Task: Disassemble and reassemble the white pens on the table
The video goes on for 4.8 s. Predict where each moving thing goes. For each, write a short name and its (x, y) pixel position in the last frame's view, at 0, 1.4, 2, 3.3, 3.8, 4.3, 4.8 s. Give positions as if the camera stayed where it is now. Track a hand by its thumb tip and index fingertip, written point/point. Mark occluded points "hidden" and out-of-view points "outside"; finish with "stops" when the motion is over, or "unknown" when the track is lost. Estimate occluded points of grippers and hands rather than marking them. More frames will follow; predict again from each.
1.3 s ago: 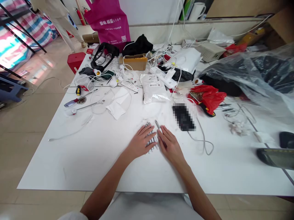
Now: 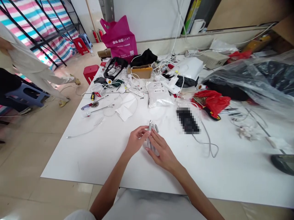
white pen with grey grip: hidden (145, 140) (146, 141) (142, 132) (153, 126) (155, 126) (153, 129)
white pen with grey grip: (157, 130) (178, 132) (172, 133) (168, 139) stops
left hand: (150, 132)/(150, 129) (150, 136)/(149, 132) (148, 139)/(148, 134) (144, 129)/(142, 128) (152, 128)/(151, 128) (149, 127)/(151, 125) (147, 126)/(149, 124)
right hand: (148, 149)/(148, 134) (171, 135)/(168, 129) (166, 135)/(164, 129) (159, 140)/(158, 140) (159, 132)/(155, 128) (161, 131)/(157, 129) (159, 134)/(154, 131)

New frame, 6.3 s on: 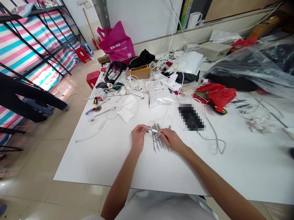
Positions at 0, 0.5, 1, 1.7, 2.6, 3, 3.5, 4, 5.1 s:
white pen with grey grip: (154, 131) (154, 128) (154, 128) (139, 129) (146, 135) (140, 132) (137, 131) (138, 127) (149, 133)
white pen with grey grip: (154, 141) (154, 141) (154, 141) (154, 141) (154, 141) (147, 137) (142, 138) (142, 137) (150, 141)
left hand: (147, 127)/(146, 127) (150, 128)/(148, 121) (148, 126)/(148, 125) (135, 122)/(137, 119) (149, 127)/(152, 125) (146, 133)/(145, 126) (142, 133)/(142, 127) (143, 128)/(143, 123) (152, 127)/(156, 124)
right hand: (159, 134)/(158, 135) (161, 132)/(157, 131) (159, 133)/(156, 129) (168, 129)/(167, 123) (161, 128)/(160, 123) (145, 128)/(144, 126) (142, 129)/(141, 128) (142, 129)/(142, 125) (159, 121)/(159, 121)

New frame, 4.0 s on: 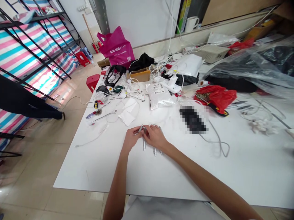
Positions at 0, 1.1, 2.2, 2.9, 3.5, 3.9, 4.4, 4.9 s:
white pen with grey grip: (140, 130) (151, 137) (134, 151) (135, 138) (145, 131) (149, 130) (149, 132) (151, 132)
white pen with grey grip: (144, 141) (153, 145) (140, 151) (141, 149) stops
left hand: (145, 131)/(145, 126) (154, 131)/(158, 127) (138, 144)/(140, 140) (140, 131)/(141, 129) (142, 125)/(142, 122) (142, 126)/(142, 122) (141, 125)/(141, 122) (142, 126)/(142, 125)
right hand: (144, 132)/(143, 128) (161, 124)/(161, 124) (143, 140)/(142, 141) (147, 139)/(145, 139) (149, 144)/(147, 135) (154, 135)/(150, 134) (153, 136)/(150, 135) (153, 136)/(153, 135)

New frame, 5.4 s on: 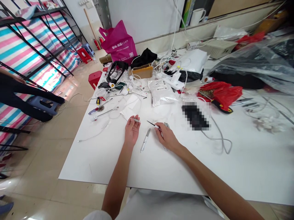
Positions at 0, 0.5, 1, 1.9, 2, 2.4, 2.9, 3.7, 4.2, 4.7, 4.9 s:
white pen with grey grip: (159, 128) (157, 130) (161, 130) (161, 132) (159, 134) (159, 133) (161, 132) (161, 132) (159, 134) stops
grey pen grip section: (136, 120) (145, 126) (154, 126) (156, 130) (154, 131) (153, 131) (157, 130) (155, 128) (154, 131) stops
left hand: (133, 118)/(134, 117) (146, 124)/(144, 126) (148, 124)/(149, 123) (143, 120)/(156, 121) (143, 120)/(156, 121) (145, 121)/(158, 123) (147, 123)/(156, 121) (151, 127)/(153, 123) (153, 135)/(156, 121) stops

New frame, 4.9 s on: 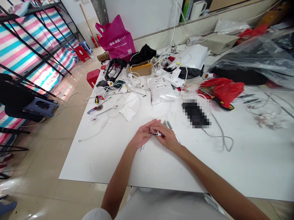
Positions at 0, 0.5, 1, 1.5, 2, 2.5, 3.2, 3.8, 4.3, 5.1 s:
white pen with grey grip: (158, 134) (159, 133) (160, 132) (158, 134) (159, 136) (160, 134) (165, 126) (163, 129) stops
thin black pen refill: hidden hidden hidden hidden hidden hidden (158, 120) (156, 124) (153, 125) (153, 125)
left hand: (154, 135)/(158, 120) (153, 129)/(155, 120) (150, 124)/(153, 121) (145, 120)/(158, 120) (154, 128)/(161, 123) (155, 128)/(157, 125) (143, 121)/(147, 119) (138, 119)/(140, 120) (148, 123)/(150, 124) (150, 124)/(151, 123)
right hand: (156, 133)/(151, 129) (156, 132)/(153, 128) (158, 131)/(153, 127) (156, 133)/(152, 129) (157, 133)/(152, 131) (155, 132)/(153, 129) (163, 124)/(160, 124) (160, 127)/(156, 125) stops

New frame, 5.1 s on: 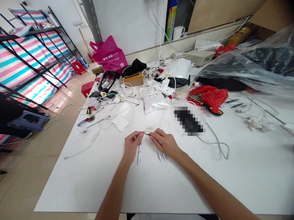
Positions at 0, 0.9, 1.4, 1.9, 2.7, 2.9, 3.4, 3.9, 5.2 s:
white pen with grey grip: (155, 138) (158, 136) (157, 137) (158, 132) (155, 133) (157, 132) (153, 136) (156, 130) (160, 129)
thin black pen refill: (147, 134) (140, 130) (143, 132) (134, 135) (133, 134) (134, 138) (138, 141) (141, 144) (140, 142)
left hand: (143, 134)/(145, 133) (135, 130)/(135, 131) (138, 131)/(138, 133) (133, 130)/(134, 133) (137, 130)/(140, 129) (139, 130)/(141, 128) (144, 134)/(148, 132) (150, 137)/(152, 136) (147, 135)/(150, 134)
right hand: (153, 137)/(150, 135) (153, 136)/(152, 133) (153, 136)/(152, 134) (155, 133)/(152, 131) (153, 134)/(151, 132) (154, 133)/(153, 129) (151, 138)/(151, 133) (155, 134)/(161, 122) (155, 130)/(156, 132)

